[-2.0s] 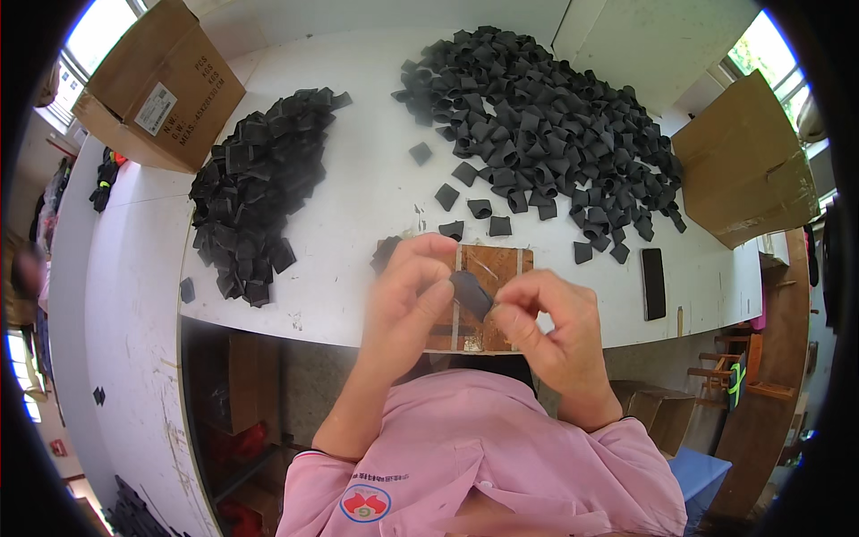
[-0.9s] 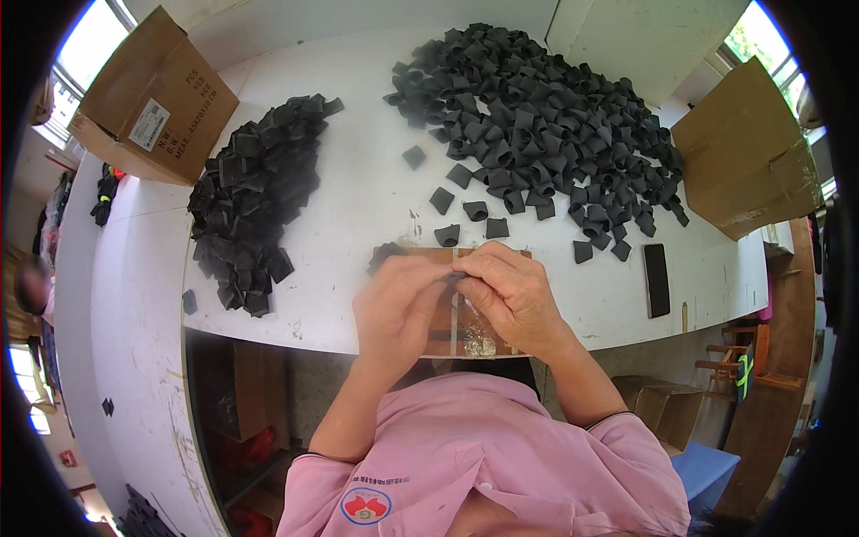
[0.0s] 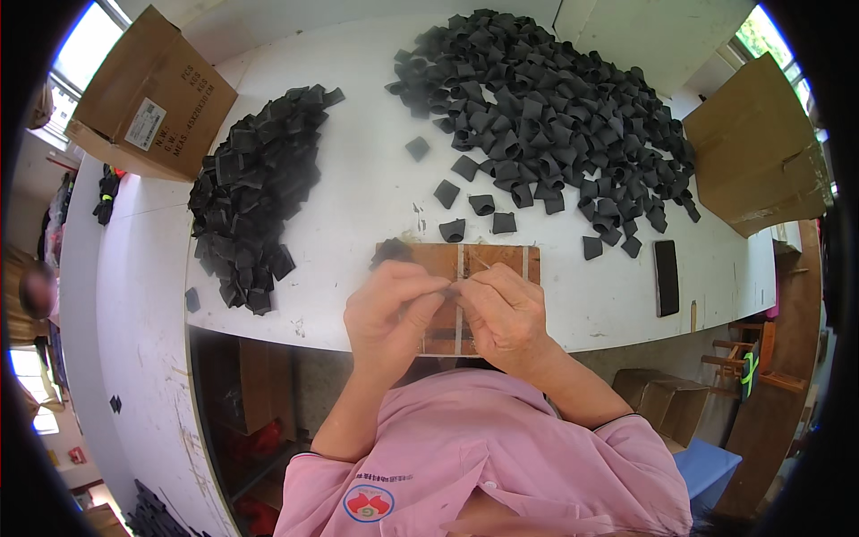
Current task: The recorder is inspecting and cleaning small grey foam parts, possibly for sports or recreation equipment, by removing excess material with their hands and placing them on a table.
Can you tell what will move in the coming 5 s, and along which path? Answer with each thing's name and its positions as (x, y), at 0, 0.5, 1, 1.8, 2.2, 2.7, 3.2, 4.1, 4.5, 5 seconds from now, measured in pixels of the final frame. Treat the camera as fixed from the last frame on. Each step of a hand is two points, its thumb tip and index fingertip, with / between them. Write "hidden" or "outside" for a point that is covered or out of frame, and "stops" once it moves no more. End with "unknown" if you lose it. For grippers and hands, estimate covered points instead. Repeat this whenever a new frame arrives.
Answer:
small dark grey foam sleeve: hidden hidden hidden (408, 273) (415, 289) (457, 320) (462, 328) (458, 324) (444, 296) (428, 291)
left hand: (442, 296)/(442, 284) (441, 301)/(436, 292) (444, 301)/(440, 290) (410, 272)/(405, 256) (418, 307)/(421, 301) (435, 314)/(437, 314) (454, 333)/(450, 328) (428, 317)/(433, 302) (420, 287)/(423, 267) (398, 284)/(408, 284)
right hand: (463, 304)/(460, 288) (454, 307)/(454, 290) (453, 309)/(454, 295) (514, 222)/(508, 225) (451, 333)/(459, 320) (476, 328)/(474, 314) (462, 334)/(467, 317) (468, 305)/(472, 325) (452, 278)/(455, 293) (447, 309)/(460, 285)

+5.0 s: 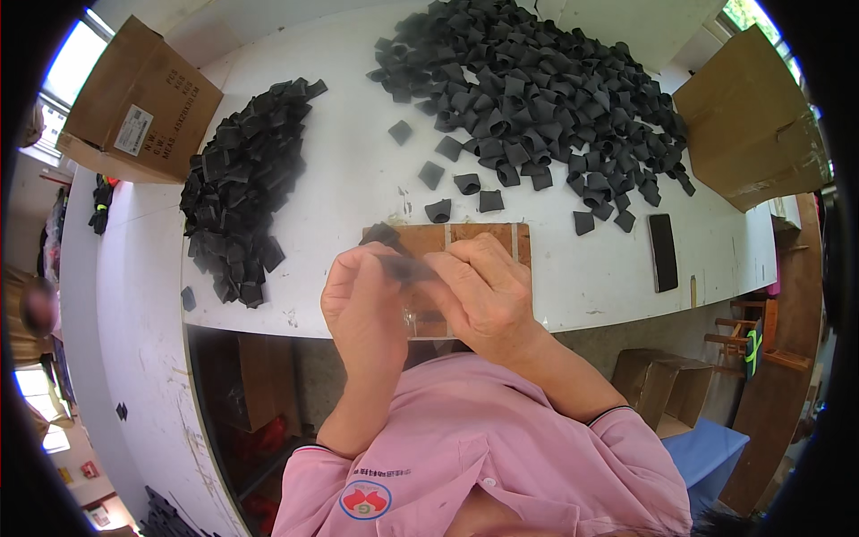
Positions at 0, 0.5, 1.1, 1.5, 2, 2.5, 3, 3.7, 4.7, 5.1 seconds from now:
small dark grey foam sleeve: (407, 268) (404, 273) (437, 234) hidden hidden hidden hidden hidden hidden hidden
small dark grey foam sleeve: hidden hidden hidden (401, 275) (412, 266) (437, 294) (476, 308) (446, 304) (416, 277) (430, 276)
left hand: (375, 262)/(386, 262) (371, 272)/(384, 276) (378, 256)/(377, 247) (380, 246)/(372, 235) (408, 258)/(405, 248) (443, 302)/(429, 287) (457, 315)/(456, 306) (436, 313)/(432, 290) (427, 274)/(418, 242) (422, 280)/(418, 256)
right hand: (429, 286)/(439, 260) (435, 277)/(440, 262) (474, 208)/(465, 210) (473, 279)/(467, 283) (446, 317)/(449, 316) (447, 300)/(442, 293) (482, 289)/(477, 289) (456, 296)/(459, 299) (437, 284)/(454, 251) (427, 300)/(440, 261)

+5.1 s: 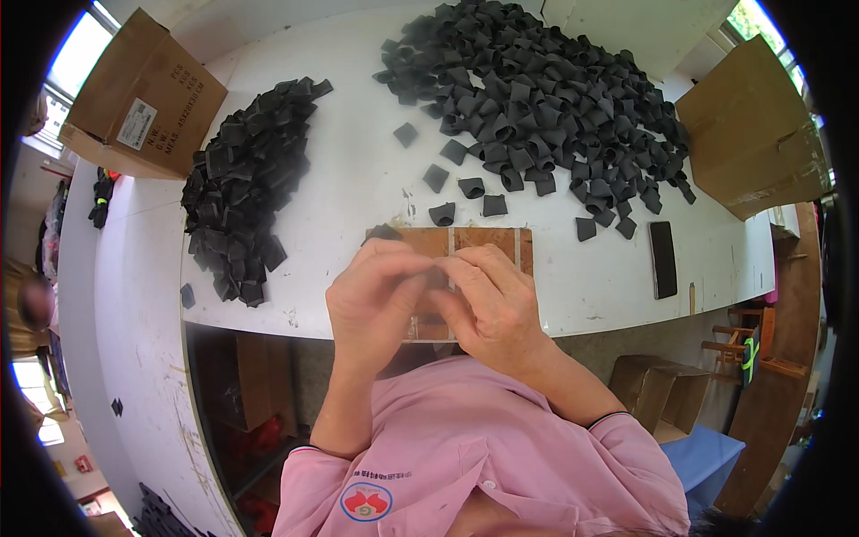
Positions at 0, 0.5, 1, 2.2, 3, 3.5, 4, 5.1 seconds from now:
small dark grey foam sleeve: hidden hidden hidden hidden (399, 284) (454, 332) (458, 321) (450, 314)
left hand: (427, 281)/(424, 258) (424, 288)/(422, 255) (440, 278)/(437, 256) (416, 280)/(416, 271) (403, 293)/(386, 274) (429, 323)/(427, 320) (438, 327)/(439, 321) (446, 318)/(438, 310)
right hand: (431, 302)/(446, 263) (429, 311)/(446, 266) (448, 282)/(446, 263) (450, 281)/(447, 261) (479, 256)/(468, 256) (446, 305)/(443, 307) (464, 299)/(458, 297) (450, 295)/(453, 307)

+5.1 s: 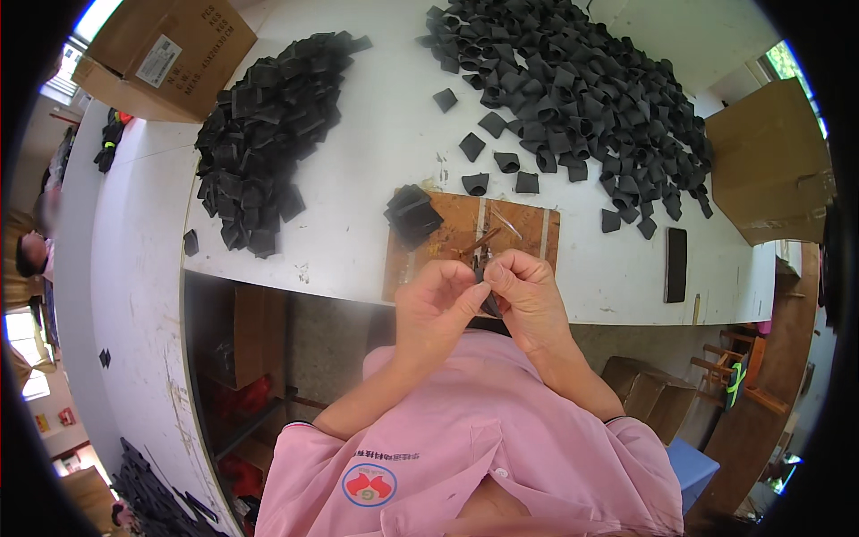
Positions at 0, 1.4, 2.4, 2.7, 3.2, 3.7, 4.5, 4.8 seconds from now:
small dark grey foam sleeve: (486, 285) (483, 276) (462, 279) (460, 285) (455, 276) (455, 288) (457, 274) (451, 264)
left hand: (481, 289)/(473, 279) (482, 298)/(472, 291) (462, 292)/(459, 288) (447, 289)/(452, 284) (460, 294)/(457, 276) (443, 290)/(447, 281) (450, 292)/(449, 284) (445, 283)/(447, 279)
right hand: (489, 265)/(489, 278) (482, 268)/(482, 280) (461, 266)/(466, 284) (462, 269)/(466, 286) (462, 262)/(459, 281) (460, 272)/(463, 284) (459, 267)/(462, 283) (458, 274)/(461, 283)

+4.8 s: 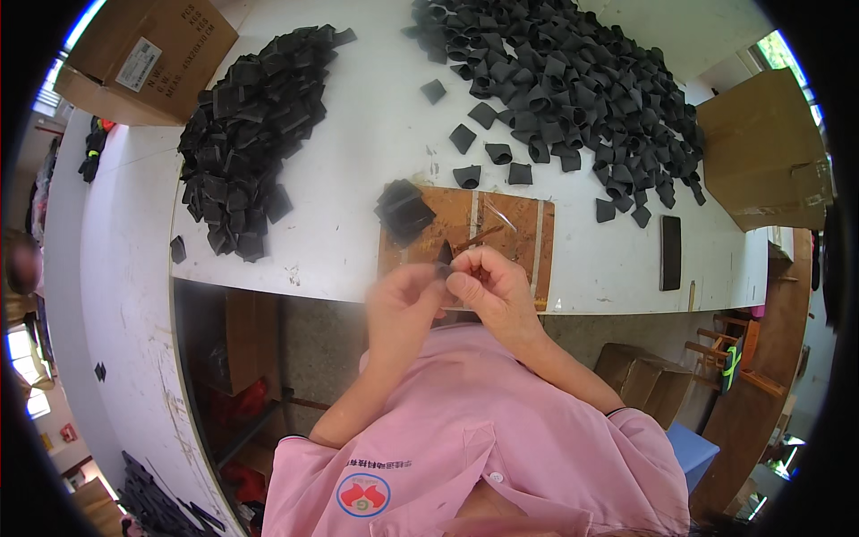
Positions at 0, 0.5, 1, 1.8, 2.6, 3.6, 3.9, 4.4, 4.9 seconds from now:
small dark grey foam sleeve: (444, 260) (447, 251) (449, 270) (472, 237) (491, 248) (454, 231) (520, 226) (488, 258) (492, 272)
left hand: (439, 280)/(441, 276) (438, 275)/(438, 269) (441, 286)/(438, 264) (444, 242)/(458, 206) (475, 241)/(473, 221) (465, 234)/(455, 228) (462, 266)/(452, 233) (469, 282)/(463, 279) (471, 293)/(467, 299)
right hand: (453, 271)/(456, 280) (454, 274)/(458, 268) (465, 272)/(461, 263) (486, 207)/(489, 235) (469, 270)/(495, 227) (483, 242)/(494, 235) (532, 245)/(528, 257) (503, 283)/(514, 290) (523, 272)/(532, 270)

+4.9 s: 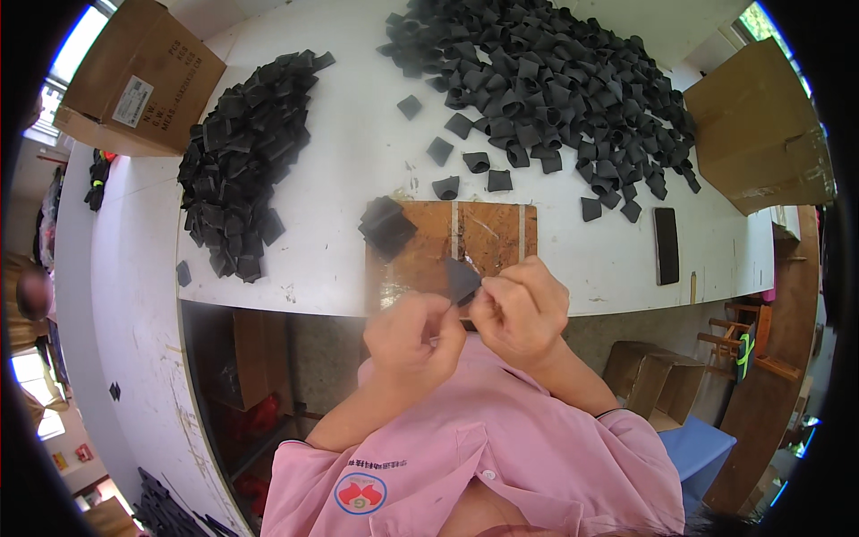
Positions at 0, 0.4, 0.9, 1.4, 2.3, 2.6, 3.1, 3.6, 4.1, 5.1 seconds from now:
small dark grey foam sleeve: hidden (395, 232) (407, 233) (457, 286) (459, 289) (445, 273) (447, 263) (456, 283) (446, 263) (439, 255)
left hand: (445, 302)/(439, 308) (390, 240)/(371, 221) (385, 245)/(380, 243) (433, 294)/(435, 284) (438, 297)/(441, 293) (438, 296)/(435, 292) (446, 284)/(444, 276) (439, 275)/(439, 276) (428, 271)/(425, 264) (409, 246)/(419, 222)
right hand: (493, 279)/(498, 277) (567, 184)/(561, 174) (449, 290)/(449, 280) (470, 276)/(457, 281) (471, 278)/(453, 282) (457, 289)/(465, 279) (460, 284)/(462, 273) (466, 273)/(471, 271) (459, 270)/(462, 263) (450, 229)/(455, 253)

